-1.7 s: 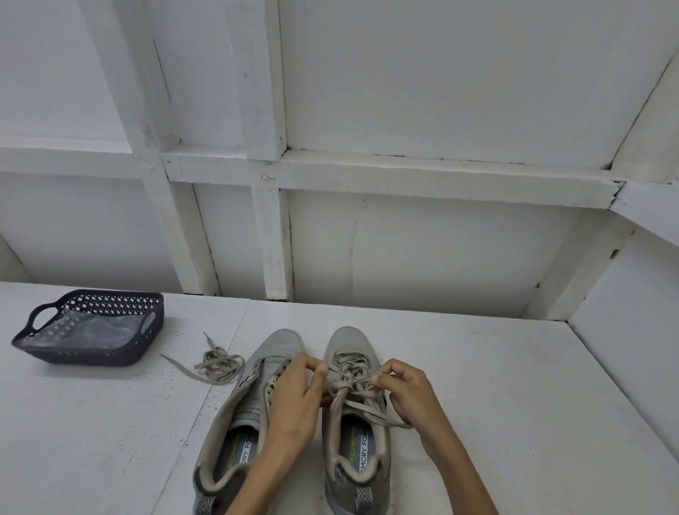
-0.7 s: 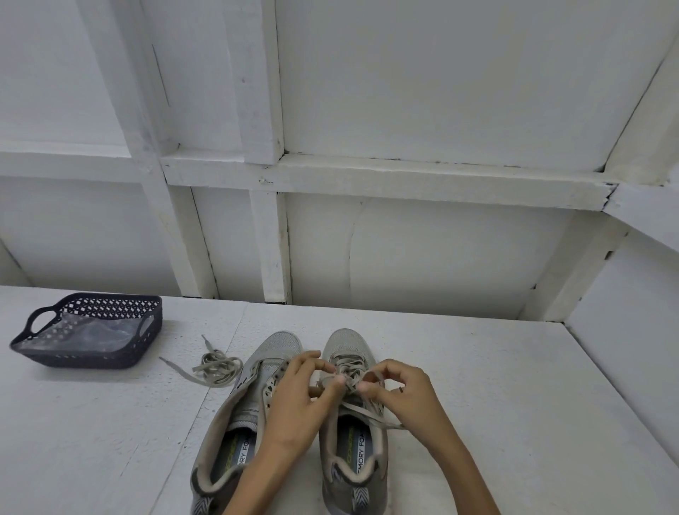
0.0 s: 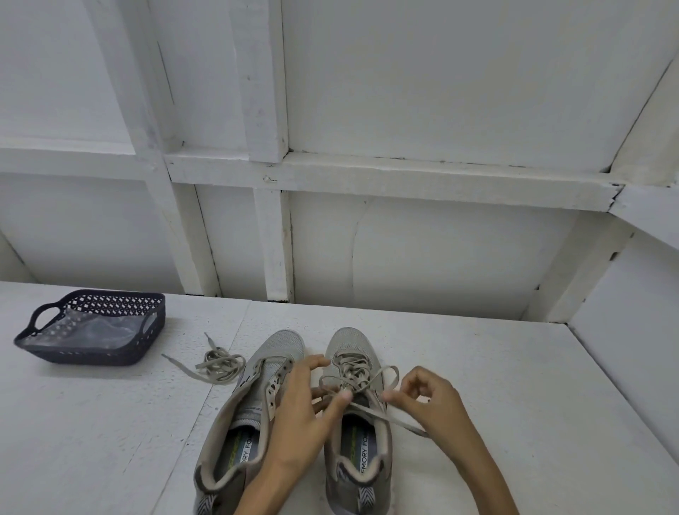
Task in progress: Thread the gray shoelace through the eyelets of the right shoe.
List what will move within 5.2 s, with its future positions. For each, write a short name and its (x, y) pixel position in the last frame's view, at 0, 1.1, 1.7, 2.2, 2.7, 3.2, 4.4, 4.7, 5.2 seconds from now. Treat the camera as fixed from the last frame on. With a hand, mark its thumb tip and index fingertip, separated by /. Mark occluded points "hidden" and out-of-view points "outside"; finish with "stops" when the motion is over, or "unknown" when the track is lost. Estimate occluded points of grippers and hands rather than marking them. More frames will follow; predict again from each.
gray shoelace: (358, 382) (352, 393) (367, 389) (359, 368) (356, 373) (360, 377) (352, 389) stops
left hand: (351, 394)/(334, 365) (338, 403)/(341, 361) (373, 377)/(374, 370) (358, 335)/(371, 337) (352, 358)/(373, 347) (352, 353)/(377, 358) (282, 383)/(325, 364) (327, 395)/(333, 392) (301, 376)/(291, 392)
right hand: (378, 393)/(401, 400) (361, 469)/(383, 472) (360, 360)/(366, 373) (389, 349)/(384, 348) (374, 358)/(365, 353) (363, 367)/(355, 353) (384, 398)/(381, 377) (383, 402)/(379, 401) (406, 407)/(412, 414)

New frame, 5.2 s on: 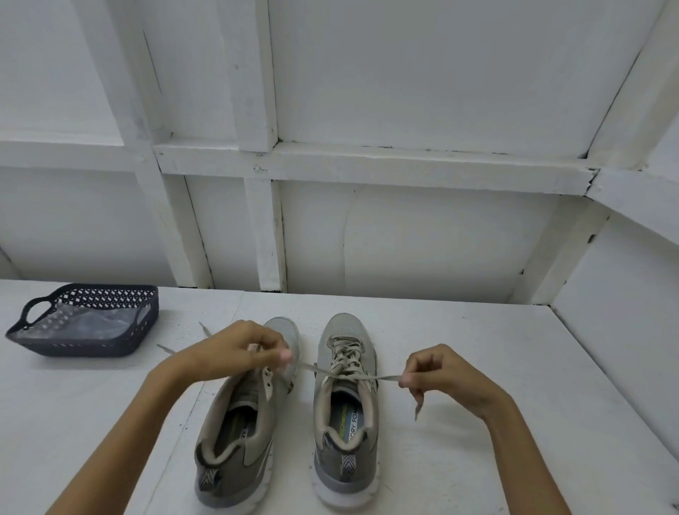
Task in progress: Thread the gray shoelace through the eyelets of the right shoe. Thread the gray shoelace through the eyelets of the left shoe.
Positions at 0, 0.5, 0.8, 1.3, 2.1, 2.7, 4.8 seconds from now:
gray shoelace: (204, 333) (204, 333) (204, 333) (204, 333) (204, 333) (204, 333) (149, 276)
left hand: (296, 355)/(287, 371) (338, 341)/(348, 331) (338, 351)/(345, 336) (339, 362)/(337, 352) (333, 362)/(331, 360) (270, 335)/(275, 331) (35, 247)/(25, 247)
right hand: (397, 382)/(403, 389) (357, 347)/(351, 340) (345, 361)/(347, 349) (348, 348)/(351, 337) (349, 365)/(346, 364) (383, 350)/(375, 340) (275, 261)/(283, 271)

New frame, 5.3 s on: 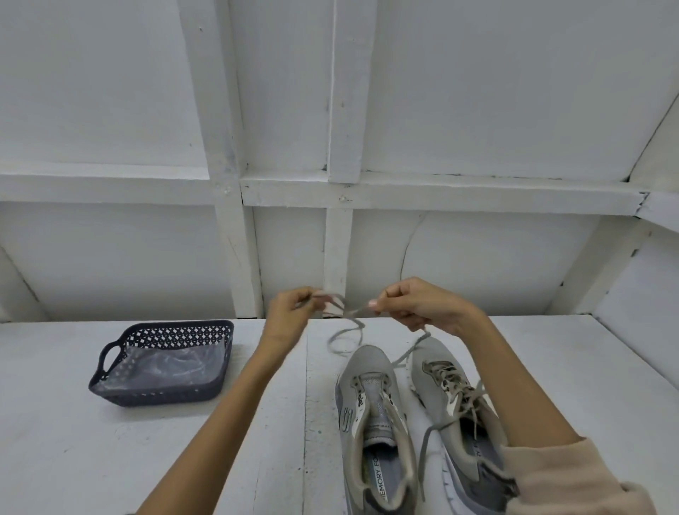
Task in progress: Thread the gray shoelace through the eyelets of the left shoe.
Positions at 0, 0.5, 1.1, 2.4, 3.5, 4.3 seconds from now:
gray shoelace: (350, 319) (406, 336) (416, 338) (374, 318) (397, 325) (398, 331)
left hand: (321, 297)/(332, 297) (387, 316)/(385, 308) (414, 327)/(419, 340) (337, 304)/(348, 304) (347, 356)/(348, 342) (347, 369)/(343, 349)
right hand: (368, 305)/(384, 315) (375, 264)/(361, 267) (400, 253)/(389, 253) (379, 318)/(382, 318) (393, 369)/(387, 368) (401, 376)/(398, 374)

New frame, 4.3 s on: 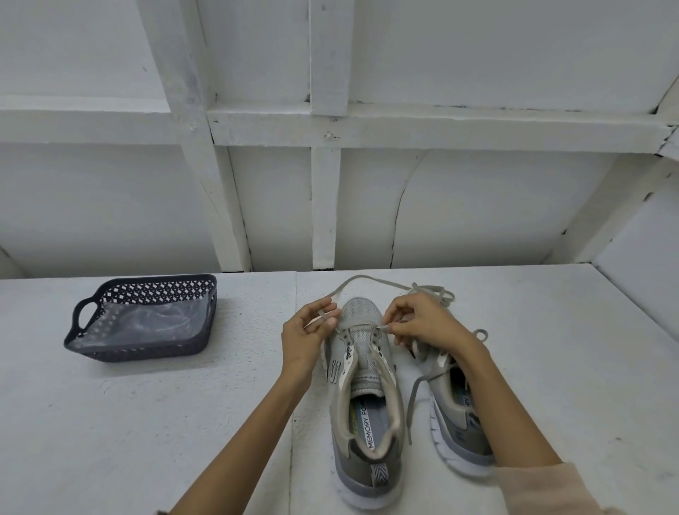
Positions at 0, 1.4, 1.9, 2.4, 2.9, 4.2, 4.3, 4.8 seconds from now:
left hand: (335, 322)/(331, 302) (342, 324)/(337, 316) (338, 318)/(335, 320) (320, 349)/(324, 338) (334, 314)/(331, 314) (344, 319)/(345, 313) (345, 316)/(345, 309) (353, 314)/(349, 310)
right hand: (391, 328)/(388, 326) (383, 329)/(375, 330) (385, 331)/(375, 327) (382, 332)/(375, 326) (381, 333)/(375, 328) (375, 319)/(368, 310) (375, 318)/(367, 308) (364, 326)/(365, 320)

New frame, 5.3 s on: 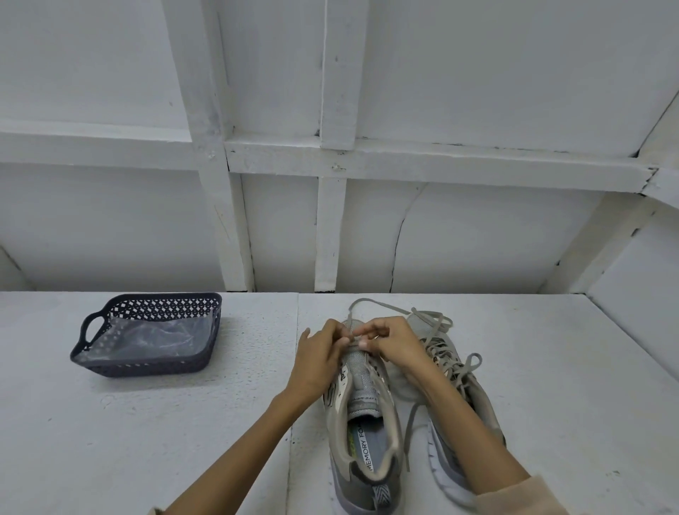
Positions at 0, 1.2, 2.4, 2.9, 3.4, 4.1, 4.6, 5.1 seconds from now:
gray shoelace: (389, 306) (388, 307) (391, 306) (353, 303) (356, 253) (363, 309) (354, 307) (353, 273)
left hand: (346, 335)/(348, 339) (342, 329)/(344, 336) (372, 349)/(369, 315) (369, 339)/(367, 337) (370, 334)/(371, 343) (364, 331)/(367, 344) (371, 337)/(369, 338) (370, 335)/(368, 339)
right hand: (361, 346)/(354, 336) (346, 338)/(343, 326) (350, 333)/(345, 330) (354, 272)/(349, 269) (360, 135)/(360, 127) (346, 317)/(372, 346) (346, 279)/(349, 286) (348, 209)/(347, 215)

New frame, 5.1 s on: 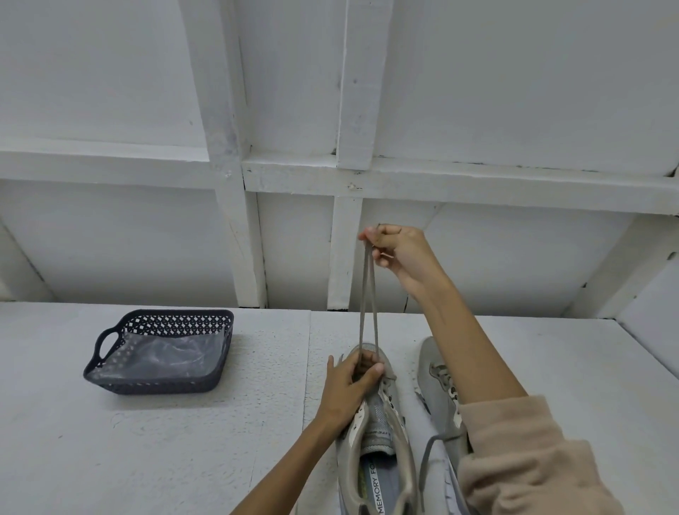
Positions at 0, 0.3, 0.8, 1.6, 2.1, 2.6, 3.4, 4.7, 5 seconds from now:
gray shoelace: (368, 297) (364, 317) (362, 321) (364, 333) (373, 335) (386, 323) (384, 293) (386, 320) (375, 316)
left hand: (385, 363)/(382, 365) (333, 348)/(336, 342) (347, 344)/(340, 335) (356, 334)/(349, 325) (371, 327)/(363, 317) (332, 328)/(331, 321) (399, 383)/(389, 366) (373, 323)/(388, 333) (374, 295)/(385, 294)
right hand: (363, 231)/(362, 238) (364, 254)/(360, 263) (362, 271)/(358, 279) (370, 309)/(366, 317) (376, 311)/(372, 319) (398, 262)/(391, 269) (384, 221)/(382, 229) (384, 259)/(390, 258) (382, 273)/(389, 284)

